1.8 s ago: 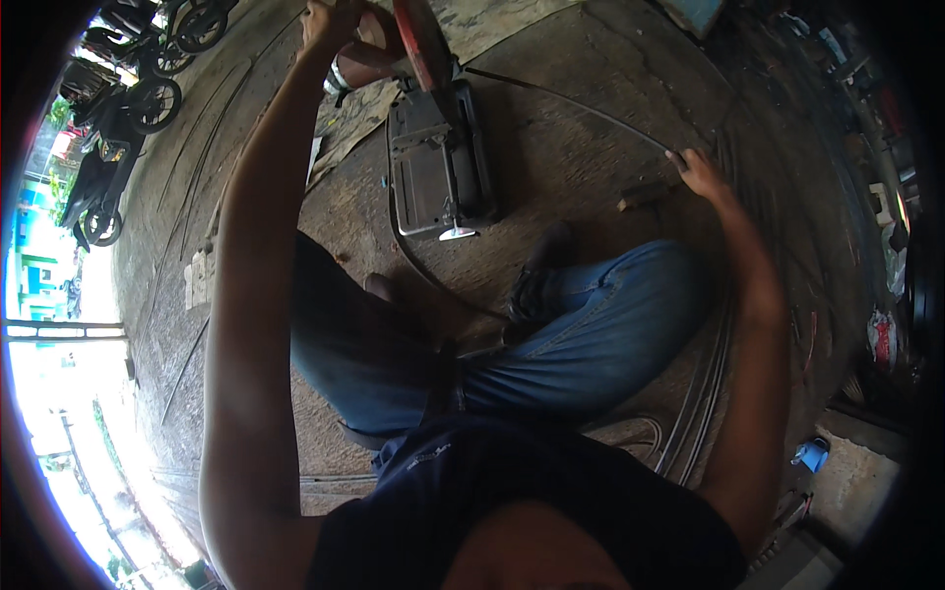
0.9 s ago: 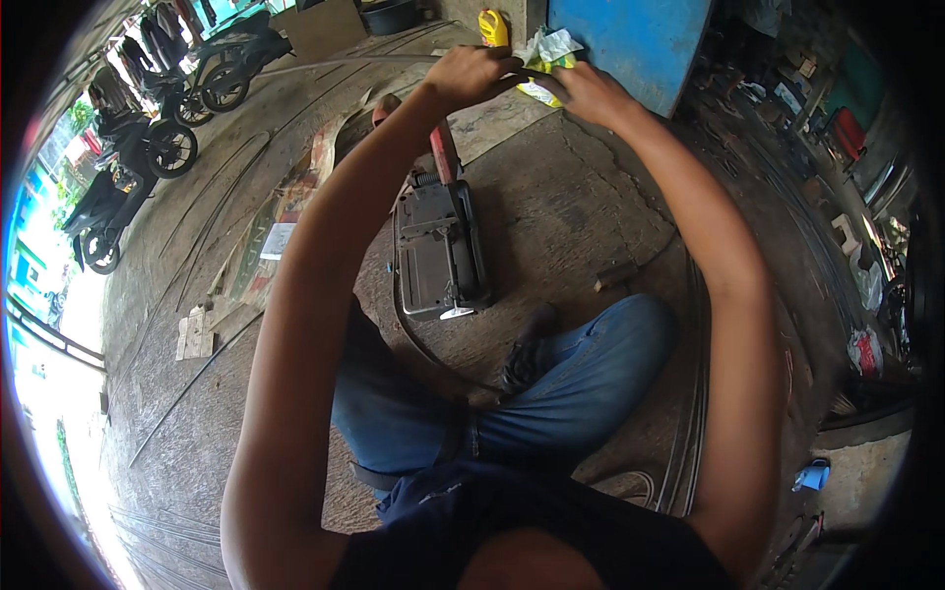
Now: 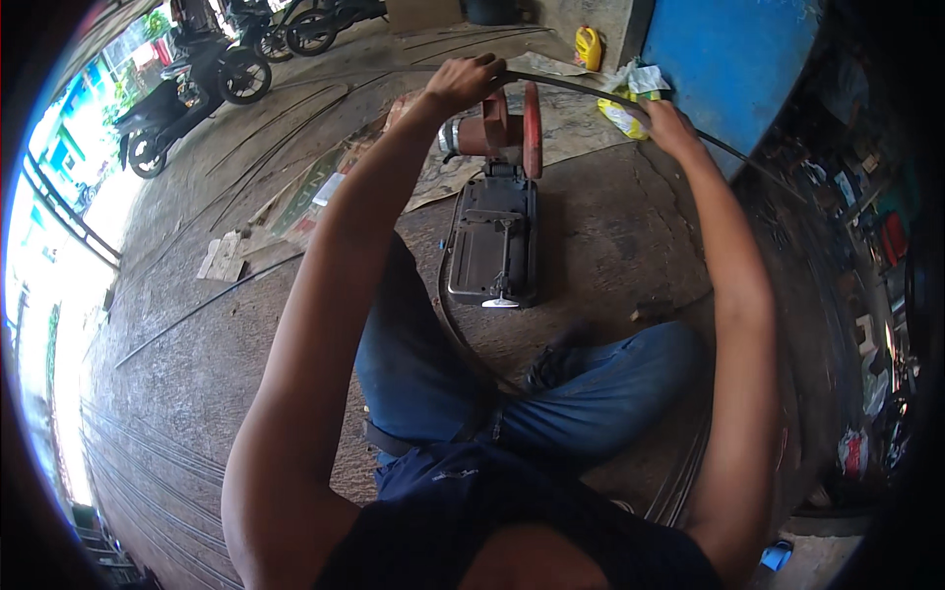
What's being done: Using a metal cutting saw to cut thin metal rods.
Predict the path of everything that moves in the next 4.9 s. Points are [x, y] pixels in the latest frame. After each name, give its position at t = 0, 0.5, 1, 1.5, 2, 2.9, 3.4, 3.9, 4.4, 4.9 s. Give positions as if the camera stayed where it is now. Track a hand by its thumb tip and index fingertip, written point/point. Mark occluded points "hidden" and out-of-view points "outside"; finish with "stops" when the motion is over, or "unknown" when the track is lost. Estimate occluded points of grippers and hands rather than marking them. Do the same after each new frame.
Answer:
thin metal rod: [561, 84] [588, 86] [574, 94] [570, 95] [698, 170] [701, 367] [690, 440] hidden hidden hidden
left hand: [510, 79]/[507, 69] [535, 80]/[529, 71] [456, 72]/[456, 64] [462, 63]/[460, 55] [633, 89]/[632, 71] [712, 263]/[724, 249] [699, 192]/[703, 174] [664, 161]/[668, 139] [550, 104]/[553, 76] [360, 168]/[349, 138]
right hand: [637, 111]/[644, 104] [661, 119]/[670, 112] [587, 107]/[595, 93] [591, 112]/[600, 105] [710, 203]/[720, 199] [689, 430]/[695, 427] [723, 450]/[727, 450] [764, 281]/[771, 276] [621, 107]/[628, 89] [394, 149]/[394, 128]

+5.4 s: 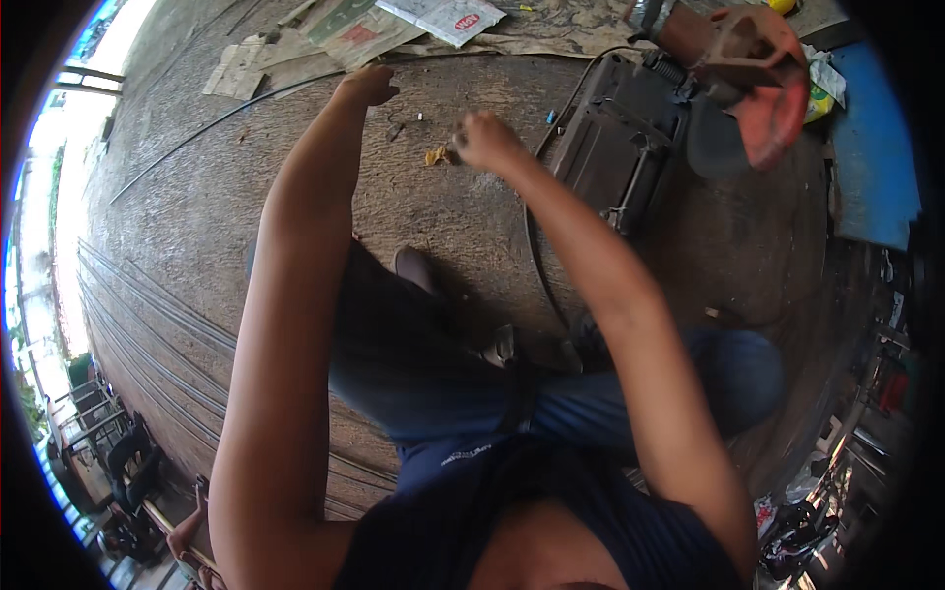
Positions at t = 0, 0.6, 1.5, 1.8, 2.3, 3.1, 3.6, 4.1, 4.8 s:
long thin metal rod: [281, 90] [332, 80] [376, 114] [403, 107] [439, 107] [363, 120] [425, 89] [474, 91] [457, 83]
left hand: [393, 91]/[387, 74] [394, 77]/[388, 62] [453, 113]/[452, 110] [489, 114]/[487, 111] [522, 114]/[513, 102] [335, 123]/[334, 123] [327, 77]/[333, 71] [361, 65]/[368, 60] [471, 68]/[469, 80]
right hand: [456, 142]/[459, 130] [443, 153]/[445, 145] [459, 174]/[463, 169] [465, 186]/[470, 181] [473, 184]/[478, 182] [443, 119]/[467, 126] [456, 90]/[478, 94] [497, 95]/[506, 91] [525, 232]/[518, 221]

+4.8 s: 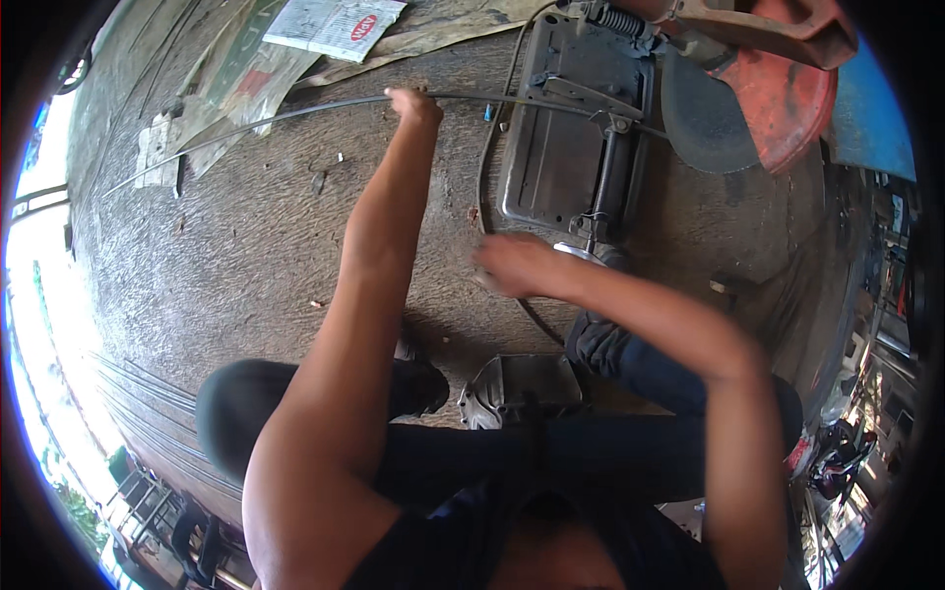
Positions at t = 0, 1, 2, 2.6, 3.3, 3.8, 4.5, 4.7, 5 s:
long thin metal rod: [384, 99] [488, 100] [446, 103] [457, 97] [503, 103] [525, 107] [581, 116] [635, 132] [643, 135]
left hand: [394, 77]/[399, 89] [431, 100]/[429, 99] [433, 135]/[415, 121] [477, 139]/[468, 123] [353, 114]/[345, 89] [401, 101]/[397, 100] [426, 103]/[424, 95] [457, 102]/[458, 91] [447, 100]/[437, 90]
right hand: [494, 272]/[484, 258] [684, 140]/[674, 141] [685, 149]/[687, 140] [704, 153]/[709, 142] [700, 158]/[703, 143] [738, 171]/[743, 161] [672, 151]/[680, 141] [693, 163]/[702, 153] [696, 162]/[705, 154]

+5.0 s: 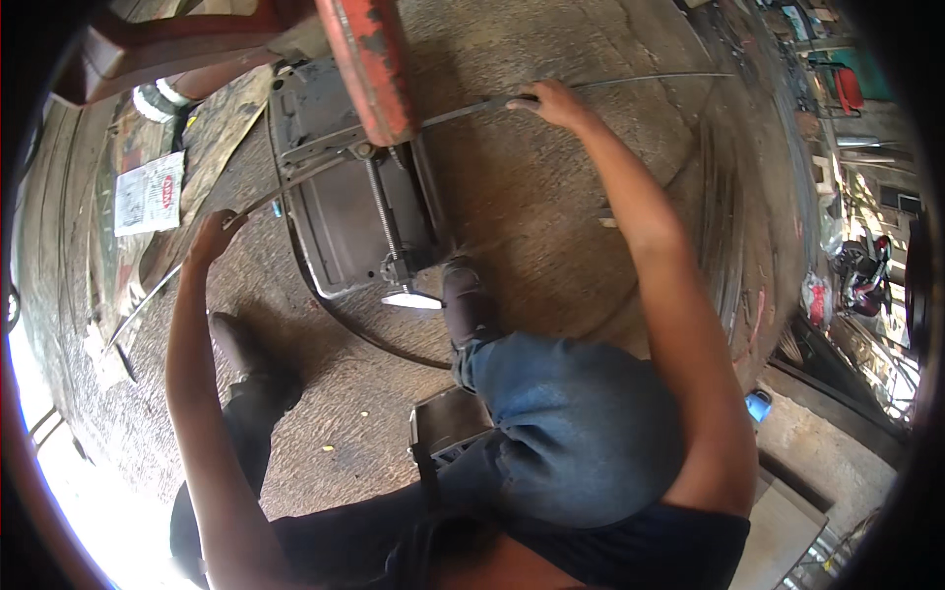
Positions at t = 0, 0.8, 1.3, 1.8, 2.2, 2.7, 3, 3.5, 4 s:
long thin metal rod: [428, 122] [357, 150] [356, 146] [414, 133] [415, 134] [415, 133] [414, 137] [418, 133] [405, 137]
left hand: [245, 217]/[237, 210] [285, 185]/[273, 188] [295, 173]/[283, 166] [249, 196]/[246, 186] [254, 193]/[249, 185] stops
right hand: [504, 108]/[519, 90] [513, 115]/[524, 106] [526, 129]/[542, 116] [524, 123]/[537, 110] [528, 128]/[545, 111] [528, 126]/[543, 111] [528, 126]/[543, 112] [531, 121]/[543, 112] [511, 125]/[518, 112]

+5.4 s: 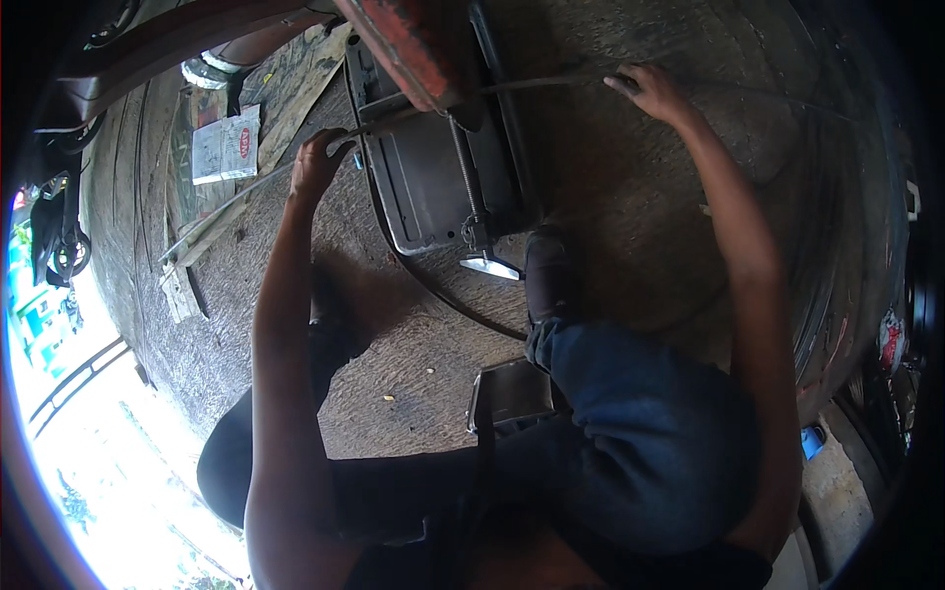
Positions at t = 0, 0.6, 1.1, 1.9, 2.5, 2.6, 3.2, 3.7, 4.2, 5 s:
long thin metal rod: [487, 88] [473, 92] [432, 105] [432, 105] [432, 105] [432, 105] [478, 91] [516, 82] [513, 84] [525, 85]
red metal chop saw: [413, 88] [413, 88] [413, 88] [419, 72] [437, 152] [443, 144] [432, 143] [429, 132] [428, 144] [438, 161]
left hand: [351, 144]/[345, 131] [320, 137]/[310, 127] unknown
right hand: [606, 83]/[622, 68] [602, 83]/[615, 63] [618, 125]/[623, 109] unknown

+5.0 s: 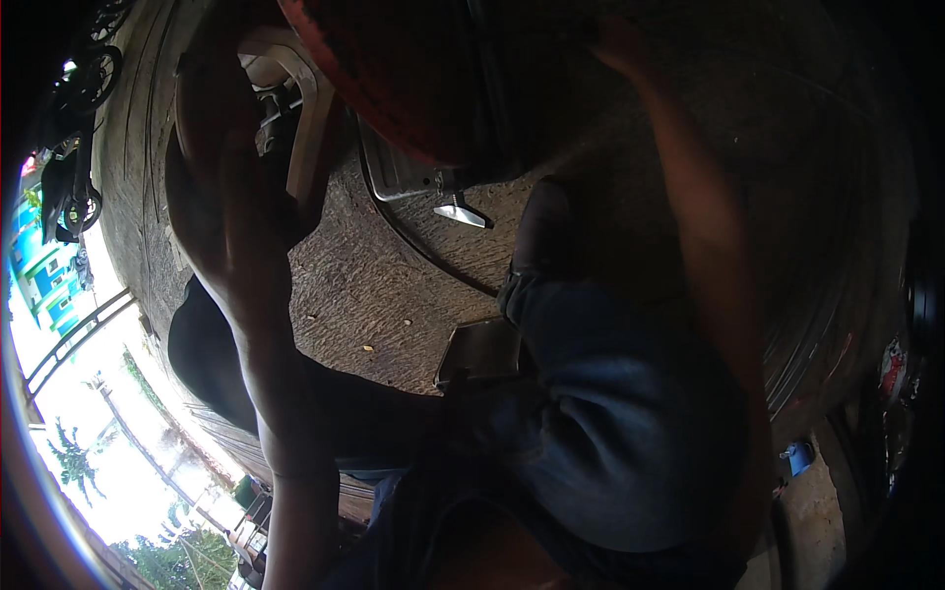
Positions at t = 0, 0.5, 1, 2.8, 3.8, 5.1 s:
long thin metal rod: [517, 37] [519, 38] [531, 39] [631, 34] [735, 49] [740, 51]
left hand: [239, 119]/[198, 66] [225, 137]/[205, 89] unknown
right hand: [563, 20]/[585, 11] [560, 22]/[585, 16] [571, 30]/[589, 26] [510, 23]/[490, 23] [487, 36]/[492, 30] [500, 14]/[483, 25]

